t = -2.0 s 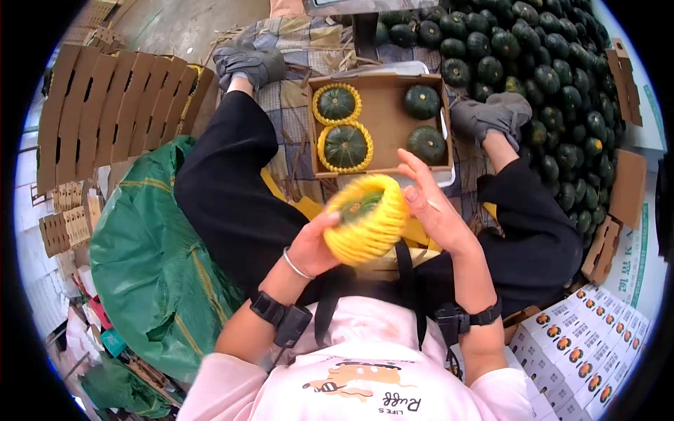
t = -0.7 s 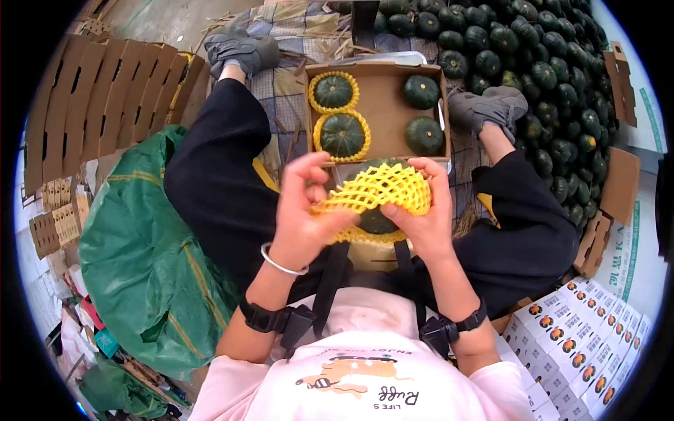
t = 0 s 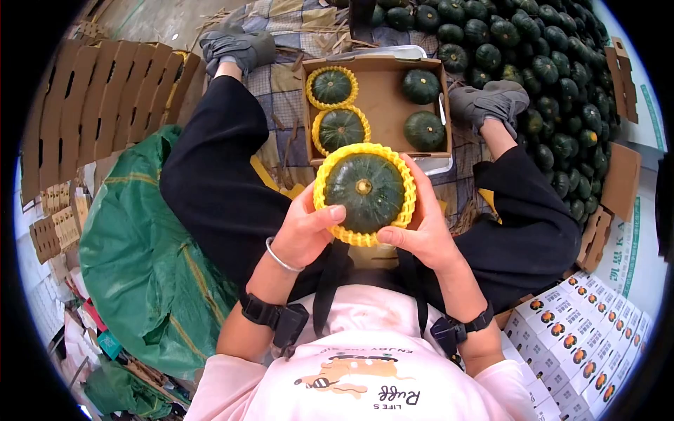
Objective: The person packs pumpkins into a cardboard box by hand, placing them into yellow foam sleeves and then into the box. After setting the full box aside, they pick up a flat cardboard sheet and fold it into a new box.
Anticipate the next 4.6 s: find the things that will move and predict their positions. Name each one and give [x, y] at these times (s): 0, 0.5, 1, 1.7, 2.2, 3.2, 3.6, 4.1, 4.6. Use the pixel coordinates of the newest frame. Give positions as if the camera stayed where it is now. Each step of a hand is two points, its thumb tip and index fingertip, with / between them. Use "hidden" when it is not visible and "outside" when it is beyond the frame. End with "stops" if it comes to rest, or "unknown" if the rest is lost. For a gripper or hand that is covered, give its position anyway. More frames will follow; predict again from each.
green pumpkin: [364, 193] [369, 189] [379, 96] [383, 104] stops
yellow foam sleeve: [364, 195] [351, 187] [379, 91] [383, 106] stops
green pumpkin: [423, 131] [423, 131] [423, 131] [423, 131] [423, 131] [423, 131] [423, 131] [423, 131] [405, 192]
yellow foam sleeve: hidden hidden hidden hidden [375, 216] [404, 259] [400, 210] [427, 140] [408, 182]
left hand: [344, 212]/[353, 175] [366, 211]/[352, 173] [358, 144]/[355, 112] [320, 148]/[306, 123] [368, 214]/[367, 183] [403, 255]/[404, 177] [374, 189]/[384, 154] [414, 125]/[416, 131] [363, 135]/[400, 136]
right hand: [381, 235]/[401, 160] [357, 227]/[354, 171] [370, 122]/[361, 90] [383, 209]/[391, 199] [383, 215]/[377, 201] [413, 237]/[406, 212] [423, 225]/[424, 195] [427, 117]/[432, 112] [438, 142]/[429, 154]

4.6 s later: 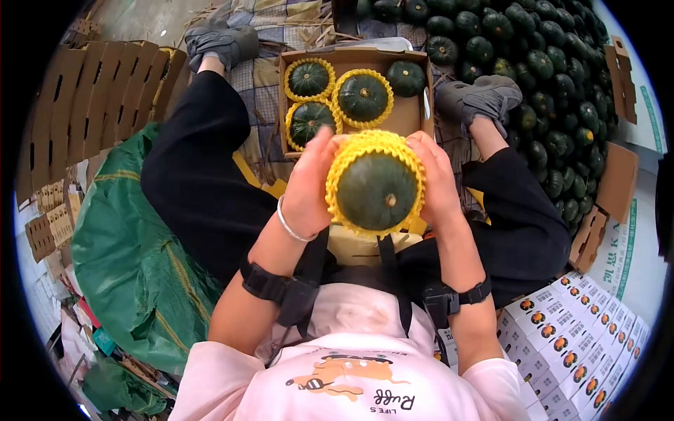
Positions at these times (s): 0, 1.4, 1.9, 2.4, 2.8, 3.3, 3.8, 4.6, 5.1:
green pumpkin: [376, 191] [399, 122] stops
yellow foam sleeve: [376, 181] [394, 121] [402, 127] stops
green pumpkin: [405, 78] [405, 78] [405, 78] [405, 78] [405, 78] [405, 78] [405, 78] [358, 190] [370, 174]
yellow foam sleeve: hidden hidden hidden [352, 200] [353, 203] [355, 196] [415, 92] [366, 196] [356, 169]
left hand: [330, 131]/[370, 131] [369, 116]/[387, 83] [330, 163]/[330, 135] [350, 202]/[326, 148] [343, 183]/[354, 178] [339, 189]/[356, 146] [409, 80]/[406, 86] [340, 193]/[352, 158] [379, 204]/[339, 134]
right hand: [413, 138]/[403, 150] [386, 140]/[389, 109] [388, 213]/[386, 207] [363, 195]/[351, 162] [371, 201]/[374, 183] [385, 208]/[388, 182] [405, 65]/[411, 63] [394, 177]/[384, 145] [354, 222]/[362, 139]

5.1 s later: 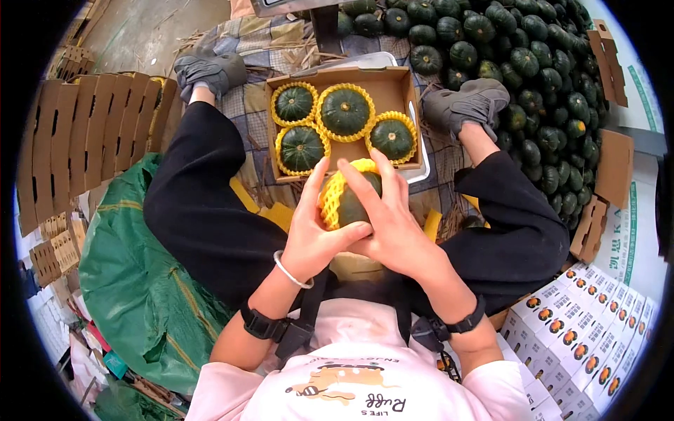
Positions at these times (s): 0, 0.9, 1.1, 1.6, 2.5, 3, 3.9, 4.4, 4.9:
green pumpkin: [358, 197] [383, 98] [385, 100] stops
yellow foam sleeve: [343, 195] [379, 99] [381, 102] [389, 97] stops
yellow foam sleeve: hidden hidden hidden hidden [333, 246] [352, 208] [345, 158] stops
yellow foam sleeve: hidden hidden hidden hidden hidden hidden hidden [339, 226] [339, 254]
left hand: [367, 226]/[325, 160] [363, 178]/[366, 165] [306, 146]/[303, 133] [300, 195]/[303, 183] [304, 220]/[324, 211] [322, 237]/[327, 215] [245, 157]/[245, 143] [333, 225]/[336, 206] [321, 250]/[306, 202]
right hand: [346, 243]/[346, 166] [378, 117]/[368, 91] [376, 119]/[367, 88] [318, 234]/[318, 231] [348, 249]/[342, 228] [346, 234]/[346, 184] [249, 206]/[247, 202] [358, 199]/[354, 177] [334, 245]/[334, 224]

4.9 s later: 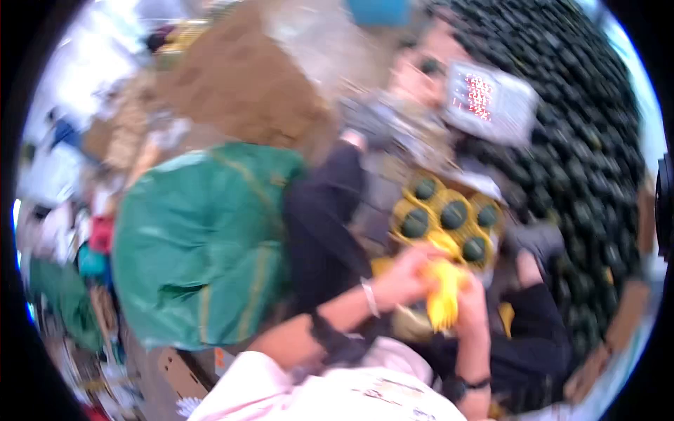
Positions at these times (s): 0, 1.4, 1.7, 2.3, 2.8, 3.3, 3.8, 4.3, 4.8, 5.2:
green pumpkin: [454, 215] [454, 215] [454, 215] [454, 215] [460, 209] outside [167, 17] hidden hidden hidden
yellow foam sleeve: [454, 216] [454, 216] [454, 216] [454, 216] [459, 210] outside [168, 19] hidden hidden hidden
green pumpkin: [474, 248] [474, 248] [474, 248] [474, 248] [484, 249] outside outside hidden hidden hidden
yellow foam sleeve: [474, 249] [474, 249] [474, 249] [474, 249] [483, 250] outside outside hidden hidden hidden
green pumpkin: [488, 216] [488, 216] [488, 216] [488, 216] [494, 210] outside outside hidden hidden hidden
yellow foam sleeve: [487, 216] [487, 216] [487, 216] [487, 216] [494, 210] outside outside hidden hidden hidden
yellow foam sleeve: [443, 244] [443, 244] [443, 244] [443, 244] [452, 246] [190, 11] [182, 14] hidden hidden hidden
yellow foam sleeve: [443, 292] [467, 227] [465, 190] [462, 190] [466, 182] outside [160, 18] hidden hidden hidden
green pumpkin in yellow sleeve: [414, 222] [414, 222] [414, 222] [414, 222] [417, 217] [146, 58] [152, 50] hidden hidden hidden
open cardboard box: [448, 221] [448, 221] [448, 221] [448, 221] [453, 213] [194, 8] [185, 24] hidden hidden hidden
left hand: [435, 285]/[445, 251] [455, 223]/[459, 222] [455, 210]/[450, 193] [411, 200]/[400, 184] [398, 220]/[393, 207] [121, 94]/[130, 88] [162, 60]/[131, 70] [204, 66]/[190, 59] [489, 218]/[490, 200] [472, 226]/[470, 221]
right hand: [443, 285]/[445, 274] [466, 233]/[471, 227] [476, 196]/[478, 187] [467, 204]/[462, 191] [500, 240]/[495, 239] [560, 212]/[556, 194] [575, 282]/[575, 272] [579, 368]/[580, 364] [547, 385]/[545, 388] [565, 391]/[571, 396]

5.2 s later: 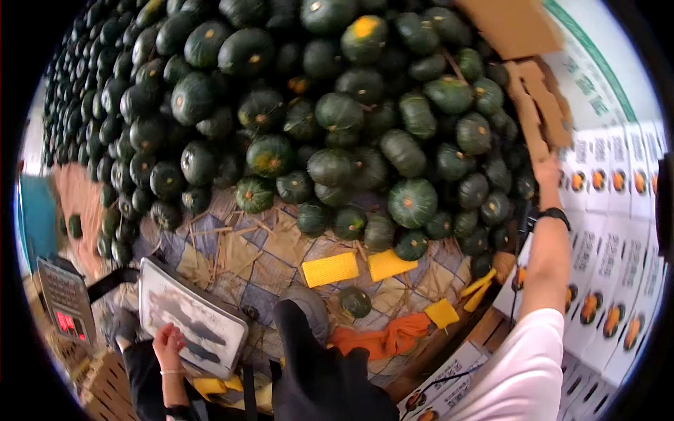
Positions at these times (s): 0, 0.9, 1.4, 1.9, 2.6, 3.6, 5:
empty cardboard box: [532, 111] [521, 101] hidden hidden hidden hidden hidden
left hand: [172, 332]/[170, 325] [149, 370]/[144, 363] outside outside outside outside unknown
right hand: [536, 158]/[552, 152] [498, 194]/[513, 164] unknown

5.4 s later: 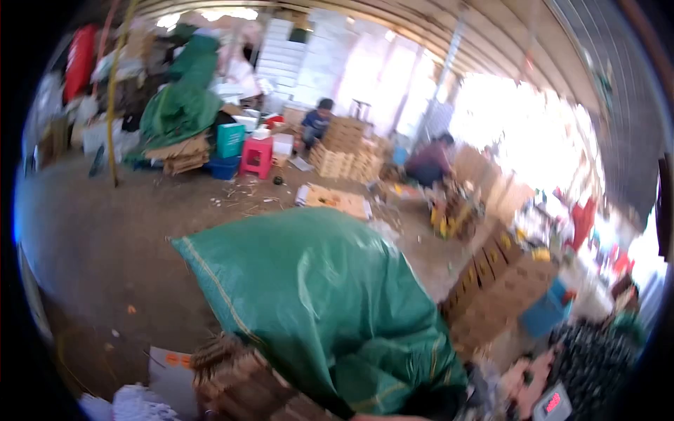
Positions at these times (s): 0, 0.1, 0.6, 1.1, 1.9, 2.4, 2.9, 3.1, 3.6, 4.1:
stack of flat cardboard sheets: [253, 387] [266, 396] outside [543, 411] hidden [486, 412] [527, 416] outside hidden outside
left hand: [218, 383]/[197, 372] [226, 387]/[204, 372] outside [473, 331]/[474, 327] [552, 405]/[550, 378] [467, 406]/[469, 390] [521, 389]/[513, 384] [529, 387]/[520, 391] [536, 414]/[532, 408] outside

